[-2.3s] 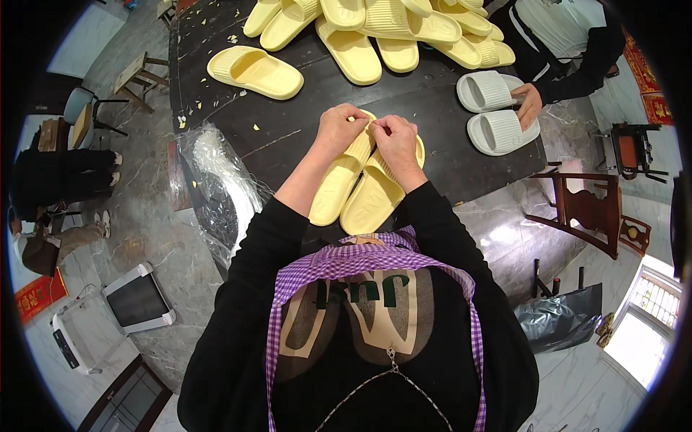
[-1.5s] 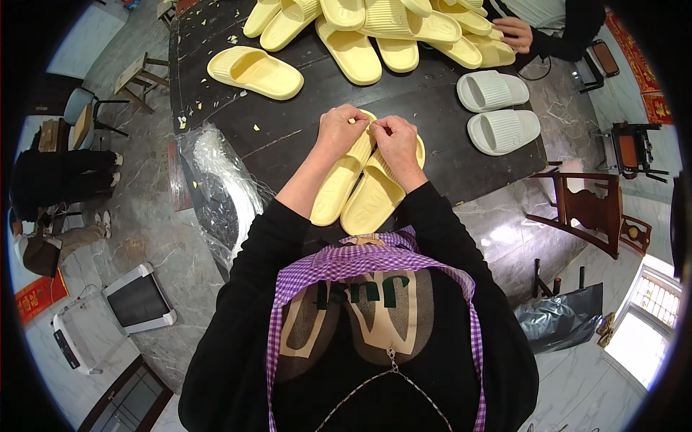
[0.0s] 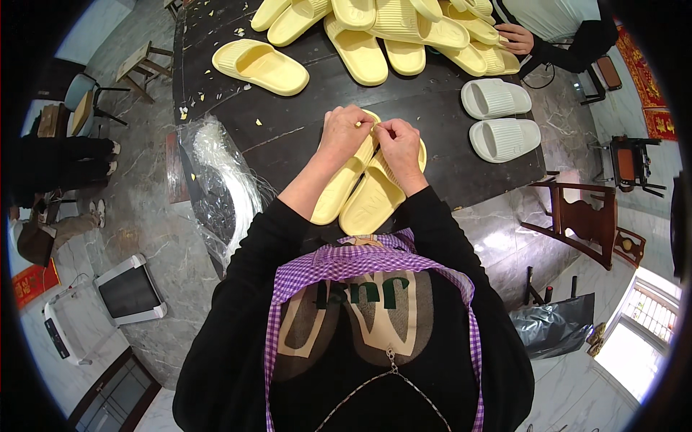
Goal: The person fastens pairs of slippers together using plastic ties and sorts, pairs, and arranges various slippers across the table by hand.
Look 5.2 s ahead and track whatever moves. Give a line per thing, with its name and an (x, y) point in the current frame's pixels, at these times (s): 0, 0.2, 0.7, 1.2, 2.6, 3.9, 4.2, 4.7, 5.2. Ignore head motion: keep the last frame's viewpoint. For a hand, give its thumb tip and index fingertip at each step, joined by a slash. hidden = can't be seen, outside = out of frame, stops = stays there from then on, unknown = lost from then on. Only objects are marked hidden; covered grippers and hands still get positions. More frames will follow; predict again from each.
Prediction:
yellow slipper: (377, 189) (374, 187) (364, 177) (368, 179) (367, 175) (358, 200) (360, 200) (373, 188) (374, 184)

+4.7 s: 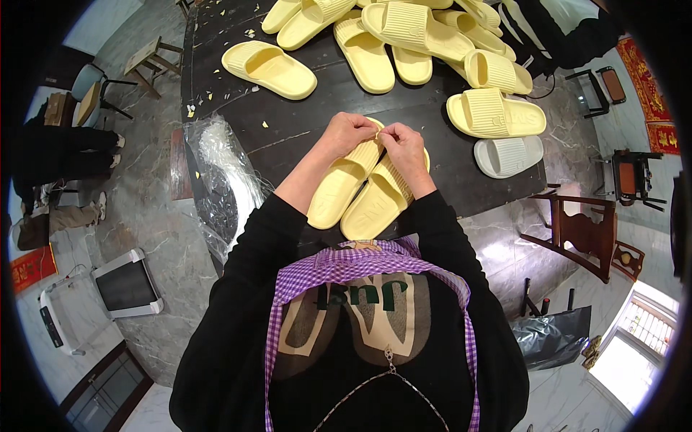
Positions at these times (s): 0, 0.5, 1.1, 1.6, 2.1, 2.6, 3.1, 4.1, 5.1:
yellow slipper: (344, 177) (343, 177) (342, 178) (340, 177) (344, 171) (349, 151) (351, 102) (390, 1) (390, 1)
yellow slipper: (379, 195) (379, 196) (378, 196) (380, 194) (384, 188) (394, 170) (403, 112) (427, 2) (427, 2)
left hand: (375, 132)/(374, 130) (374, 132)/(373, 131) (373, 137)/(371, 135) (371, 136)/(374, 126) (310, 173)/(301, 155) (331, 171)/(327, 160) (329, 123)/(328, 114) unknown
right hand: (382, 134)/(384, 133) (382, 135)/(385, 133) (384, 135)/(386, 135) (384, 137)/(382, 133) (416, 165)/(421, 157) (404, 194)/(408, 180) (416, 141)/(417, 121) (318, 152)/(313, 150) (357, 141)/(353, 139)

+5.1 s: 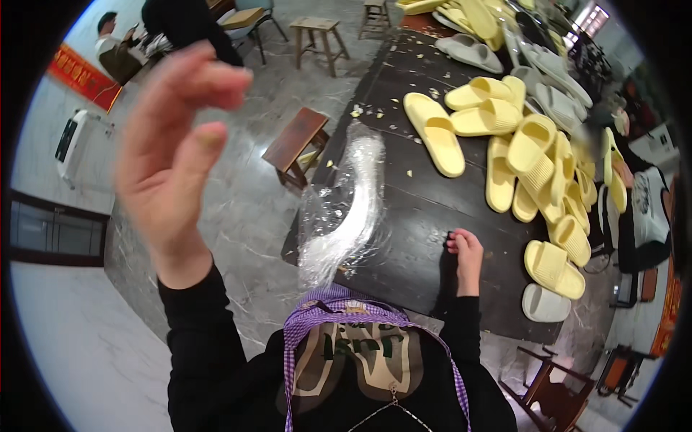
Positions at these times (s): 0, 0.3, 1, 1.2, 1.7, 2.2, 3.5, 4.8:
left hand: (217, 125)/(209, 51) (194, 217)/(197, 210) (190, 251)/(195, 247) (197, 250)/(202, 246) (226, 215)/(232, 210) (220, 161)/(225, 161) (270, 106)/(275, 107) (244, 37)/(250, 37)
right hand: (457, 235)/(454, 232) (442, 230)/(442, 224) (328, 248)/(337, 239) (336, 256)/(346, 247) (402, 256)/(411, 248) (344, 133)/(354, 130) outside outside

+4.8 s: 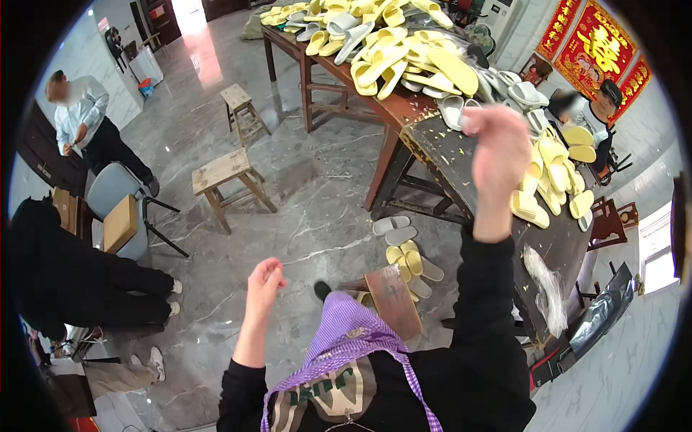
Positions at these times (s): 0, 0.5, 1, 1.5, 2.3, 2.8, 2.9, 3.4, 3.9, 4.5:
yellow slipper: (381, 65) (387, 66) (408, 72) (390, 76) (460, 142) (538, 224) (526, 215) (505, 219) (481, 200) (464, 162)
yellow slipper: (363, 79) (363, 79) (363, 79) (368, 81) (427, 99) (493, 154) (497, 158) (499, 156) (512, 116) (512, 116)
yellow slipper: hidden (398, 75) (398, 75) (397, 66) (493, 134) (562, 208) (545, 192) (508, 199) stops
left hand: (276, 267)/(274, 259) (281, 186)/(282, 185) (330, 105)/(330, 105) (372, 99)/(373, 103) (409, 128)/(416, 133) (470, 185)/(470, 189) (473, 189)/(472, 193) (466, 191)/(466, 195) (469, 171)/(464, 177) (454, 148)/(455, 152)
right hand: (510, 131)/(486, 122) (380, 77)/(387, 79) (409, 99)/(411, 96) (394, 100)/(396, 100) (462, 171)/(466, 176) (539, 252)/(538, 253) (537, 242)/(537, 243) (518, 242)/(520, 238) (490, 222)/(487, 223) (500, 207)/(503, 212)

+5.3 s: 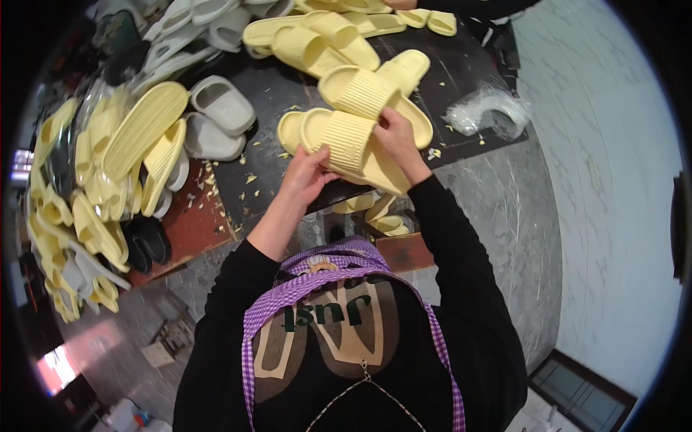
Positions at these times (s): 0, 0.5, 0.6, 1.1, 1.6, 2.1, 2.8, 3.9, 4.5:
yellow slipper: (351, 149) (344, 154) (335, 183) (255, 222) (255, 214) (264, 202) (298, 165) stops
yellow slipper: (292, 130) (292, 130) (292, 130) (292, 130) (292, 130) (345, 159) (422, 137) (453, 107) (447, 105)
yellow slipper: (372, 103) (350, 101) (344, 111) (337, 106) (340, 115) (355, 103) (397, 95) (433, 69) (425, 67)
left hand: (325, 147)/(323, 137) (300, 156)/(304, 151) (288, 176)/(293, 168) (212, 230)/(216, 220) (212, 214)/(218, 204) (219, 199)/(227, 194) (250, 168)/(259, 166) (233, 214)/(226, 206) (258, 180)/(257, 171)
right hand: (372, 124)/(373, 115) (366, 123)/(357, 108) (362, 120)/(353, 105) (342, 127)/(337, 105) (354, 135)/(357, 128) (363, 116)/(367, 114) (414, 111)/(408, 102) (457, 83)/(460, 79) (389, 87)/(406, 83)

